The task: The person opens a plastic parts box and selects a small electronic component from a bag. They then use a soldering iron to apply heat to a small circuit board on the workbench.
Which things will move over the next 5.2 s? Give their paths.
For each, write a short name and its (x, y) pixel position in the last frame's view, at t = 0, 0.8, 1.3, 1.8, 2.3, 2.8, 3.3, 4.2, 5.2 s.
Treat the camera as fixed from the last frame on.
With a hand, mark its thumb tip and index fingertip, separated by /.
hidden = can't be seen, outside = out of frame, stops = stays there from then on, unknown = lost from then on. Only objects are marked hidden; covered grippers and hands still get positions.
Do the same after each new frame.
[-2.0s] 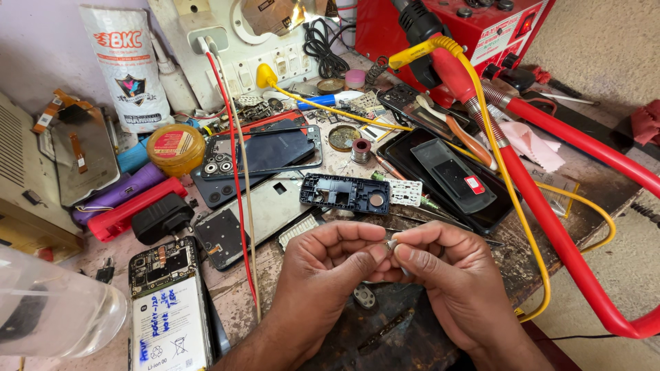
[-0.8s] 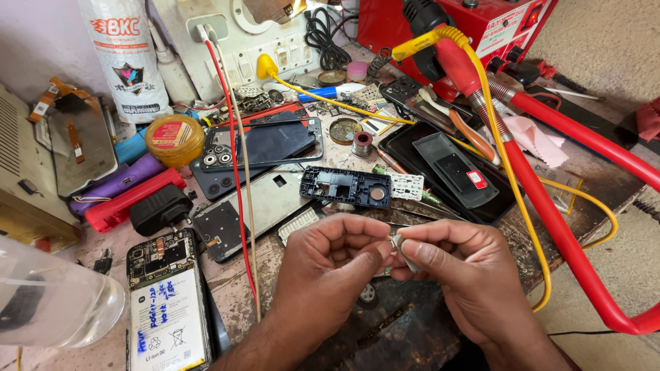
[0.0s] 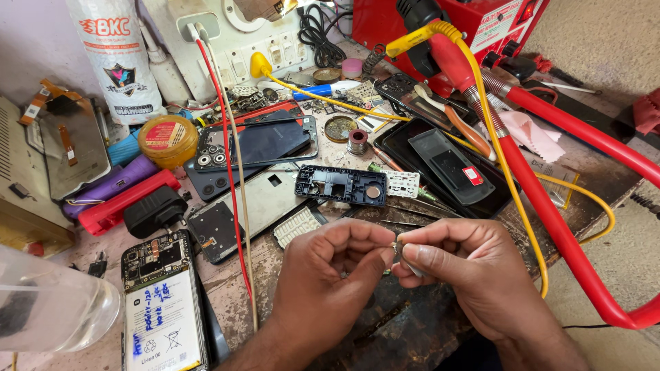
thin metal razor blade: (408, 263) (404, 257) (403, 258) (404, 252) (404, 240) (412, 242) (396, 235) (395, 242) (392, 245)
tiny metal connector component: (396, 248) (394, 243) (393, 247) (393, 246) (394, 240) (401, 246) (388, 238) (388, 242) (386, 244)
left hand: (387, 256)/(391, 243) (384, 252)/(386, 232) (383, 255)/(385, 230) (382, 253)/(380, 226) (384, 247)/(378, 221) (390, 254)/(382, 234) (378, 241)/(367, 225) (379, 244)/(368, 221) (377, 246)/(369, 232)
right hand: (415, 249)/(403, 245) (410, 250)/(402, 238) (410, 249)/(401, 238) (413, 244)/(405, 235) (422, 255)/(420, 233) (420, 251)/(423, 244) (404, 247)/(406, 242) (408, 254)/(404, 236) (405, 261)/(402, 243)

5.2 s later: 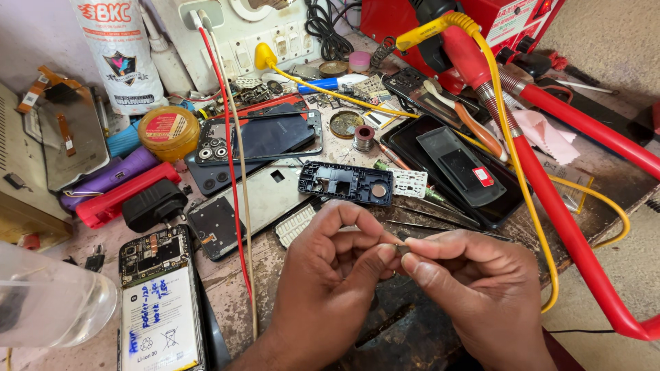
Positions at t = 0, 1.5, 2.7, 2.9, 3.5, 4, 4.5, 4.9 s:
right hand: (416, 265)/(414, 246) (410, 268)/(408, 248) (403, 264)/(403, 245) (403, 265)/(404, 247) (413, 256)/(410, 237) (421, 252)/(417, 237) (414, 250)/(417, 238) (412, 253)/(413, 239)

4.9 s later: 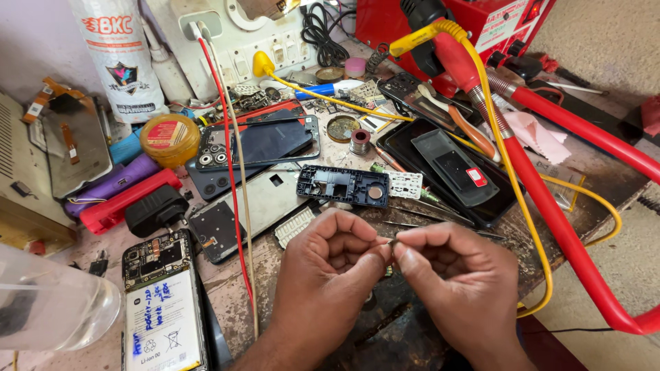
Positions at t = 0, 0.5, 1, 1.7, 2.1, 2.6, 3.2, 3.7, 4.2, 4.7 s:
thin metal razor blade: (394, 242) (398, 238) (401, 244) (406, 251) (407, 254) (407, 256) (410, 254) (429, 253) (428, 259) (426, 261)
tiny metal connector component: (391, 243) (392, 242) (393, 245) (400, 255) (403, 255) (402, 257) (404, 257) (414, 253) (416, 260) (415, 261)
left hand: (384, 252)/(376, 245) (382, 244)/(369, 228) (387, 249)/(371, 233) (388, 252)/(374, 226) (391, 256)/(377, 231) (388, 256)/(375, 231) (391, 256)/(376, 230) (399, 256)/(378, 229) (404, 263)/(383, 232) (404, 265)/(385, 233)
right hand: (406, 253)/(406, 238) (413, 253)/(413, 233) (411, 246)/(410, 232) (419, 259)/(416, 244) (418, 264)/(417, 251) (416, 267)/(417, 255) (421, 265)/(419, 249) (439, 263)/(445, 252) (437, 273)/(444, 263) (437, 273)/(446, 262)

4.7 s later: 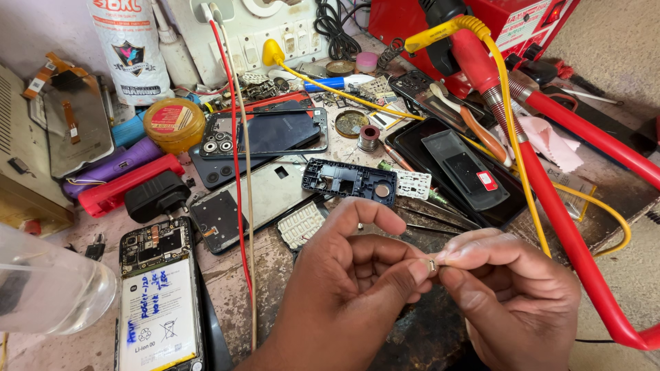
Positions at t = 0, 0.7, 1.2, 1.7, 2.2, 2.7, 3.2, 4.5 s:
thin metal razor blade: (439, 264) (434, 261) (436, 263) (439, 256) (439, 249) (428, 247) (432, 243) (429, 249)
tiny metal connector component: (431, 265) (427, 265) (428, 262) (431, 257) (429, 248) (424, 247) stops
left hand: (420, 268)/(400, 234) (419, 268)/(401, 241) (419, 267)/(398, 241) (419, 260)/(398, 237) (413, 253)/(389, 233) (410, 257)/(390, 240) (400, 246)/(389, 225) (405, 251)/(389, 229)
right hand: (450, 277)/(461, 267) (444, 271)/(455, 255) (452, 273)/(452, 258) (456, 267)/(457, 254) (448, 260)/(461, 256) (440, 261)/(449, 256) (447, 255)/(448, 242) (444, 258)/(445, 246)

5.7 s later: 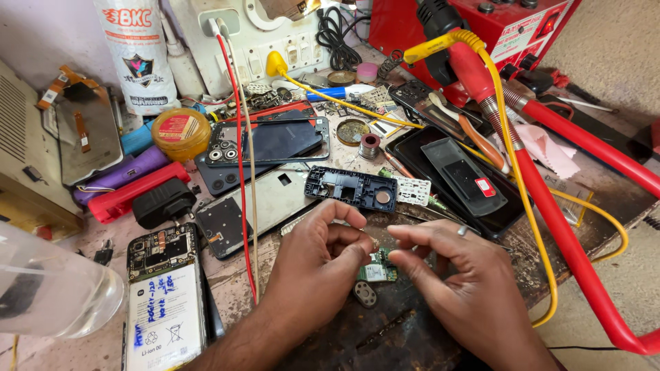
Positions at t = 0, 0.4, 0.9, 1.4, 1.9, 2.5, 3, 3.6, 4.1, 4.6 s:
small solder wire spool: (369, 146) (369, 146) (369, 146) (369, 146) (389, 118) hidden hidden (373, 124) (372, 122) (367, 122)
tiny metal connector component: (375, 247) (386, 259) (400, 273) stops
left hand: (364, 246)/(361, 229) (345, 241)/(354, 225) (344, 229)/(350, 220) (345, 198)/(343, 194) (346, 147)/(338, 134) (359, 140)/(356, 136) (332, 124)/(329, 128) (355, 134)/(349, 119) (354, 138)/(348, 127) (352, 129)/(347, 120)
right hand: (396, 257)/(394, 230) (395, 268)/(395, 252) (404, 289)/(403, 268) (394, 180)/(386, 149) (370, 140)/(369, 112) (367, 134)/(362, 136) (378, 128)/(385, 111) (361, 147)/(367, 112) stops

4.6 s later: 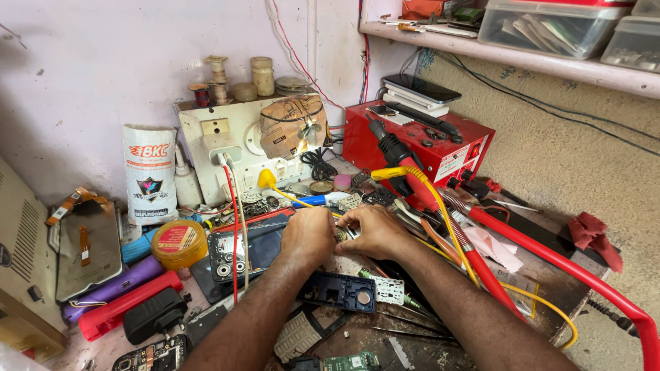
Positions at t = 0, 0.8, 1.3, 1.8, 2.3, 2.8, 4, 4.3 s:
yellow soldering iron: (385, 173) (380, 174) (512, 303) (493, 338) (482, 337) (481, 338) (483, 334) (476, 332)
small solder wire spool: (343, 233) (339, 347) outside hidden hidden hidden hidden hidden
left hand: (332, 239)/(328, 232) (363, 347)/(358, 346) outside outside outside stops
right hand: (339, 255)/(343, 225) (368, 179)/(377, 172) (533, 288)/(527, 294) (497, 329)/(498, 324) (485, 329)/(486, 325) (483, 330)/(482, 324) (487, 326)/(482, 318) (479, 325)/(474, 313)

